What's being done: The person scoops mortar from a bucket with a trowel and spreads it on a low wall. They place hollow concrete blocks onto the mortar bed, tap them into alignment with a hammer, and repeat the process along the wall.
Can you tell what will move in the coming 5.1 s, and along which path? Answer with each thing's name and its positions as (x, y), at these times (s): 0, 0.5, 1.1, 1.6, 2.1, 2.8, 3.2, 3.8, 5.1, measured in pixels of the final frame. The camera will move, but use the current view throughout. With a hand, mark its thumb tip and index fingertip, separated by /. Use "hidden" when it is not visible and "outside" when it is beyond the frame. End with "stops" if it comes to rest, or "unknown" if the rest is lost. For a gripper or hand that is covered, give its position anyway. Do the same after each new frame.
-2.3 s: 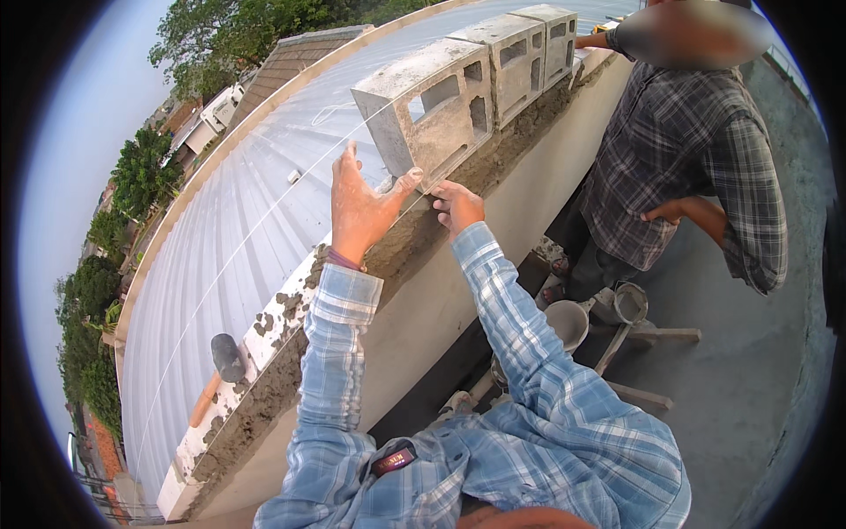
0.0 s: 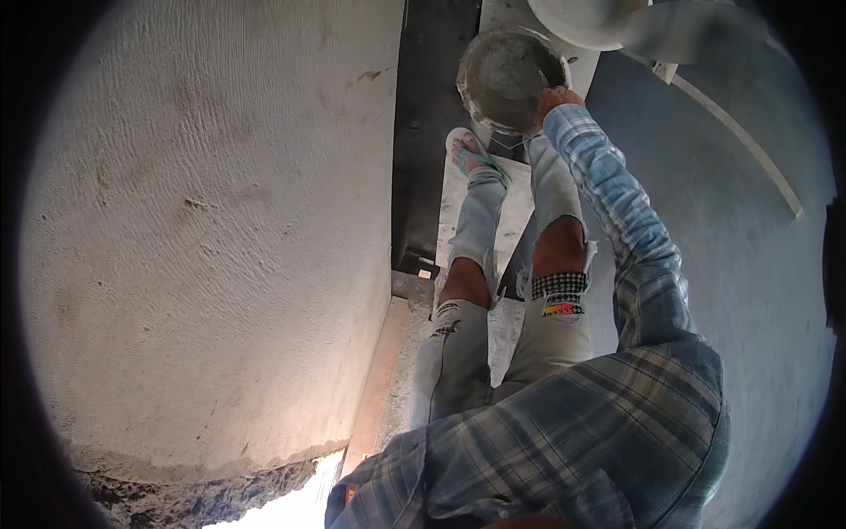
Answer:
trowel with wooden handle: (542, 77) (573, 79) (645, 129) hidden hidden hidden (515, 202) outside outside
right hand: (542, 104)/(550, 94) (620, 106)/(610, 82) (653, 186)/(660, 164) unknown

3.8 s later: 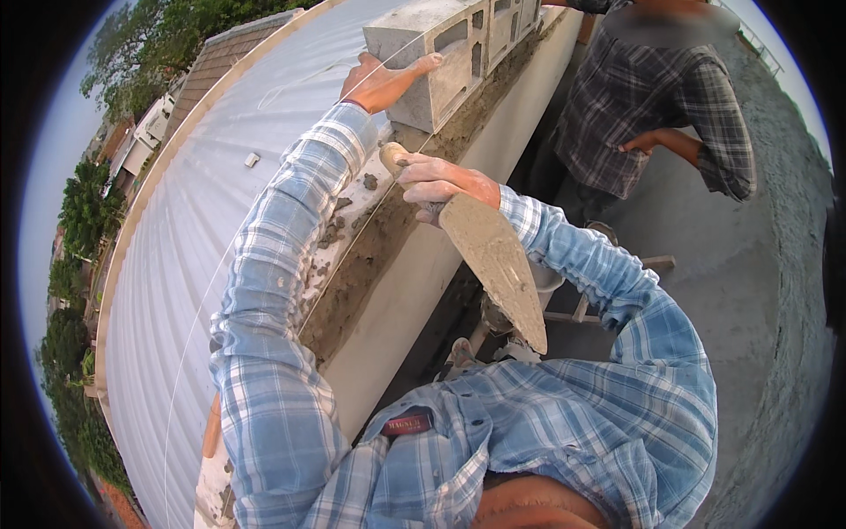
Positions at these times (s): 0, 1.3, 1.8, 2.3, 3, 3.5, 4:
trowel with wooden handle: (473, 238) (417, 226) outside outside outside hidden hidden
right hand: (421, 214)/(409, 198) (422, 196)/(404, 177) outside outside outside outside outside

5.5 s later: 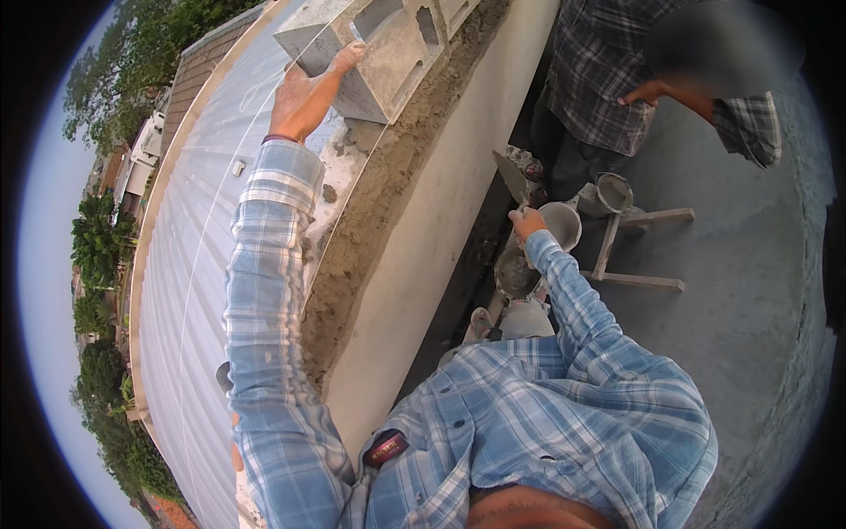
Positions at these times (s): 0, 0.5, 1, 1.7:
hollow concrete block: (364, 50) (357, 74) (359, 46) (372, 37)
trowel with wooden handle: (514, 185) (529, 94) outside outside
left hand: (361, 56)/(304, 63) (359, 53)/(317, 53) (369, 61)/(308, 80) (385, 52)/(315, 66)
right hand: (511, 211)/(514, 218) (498, 113)/(485, 111) outside outside

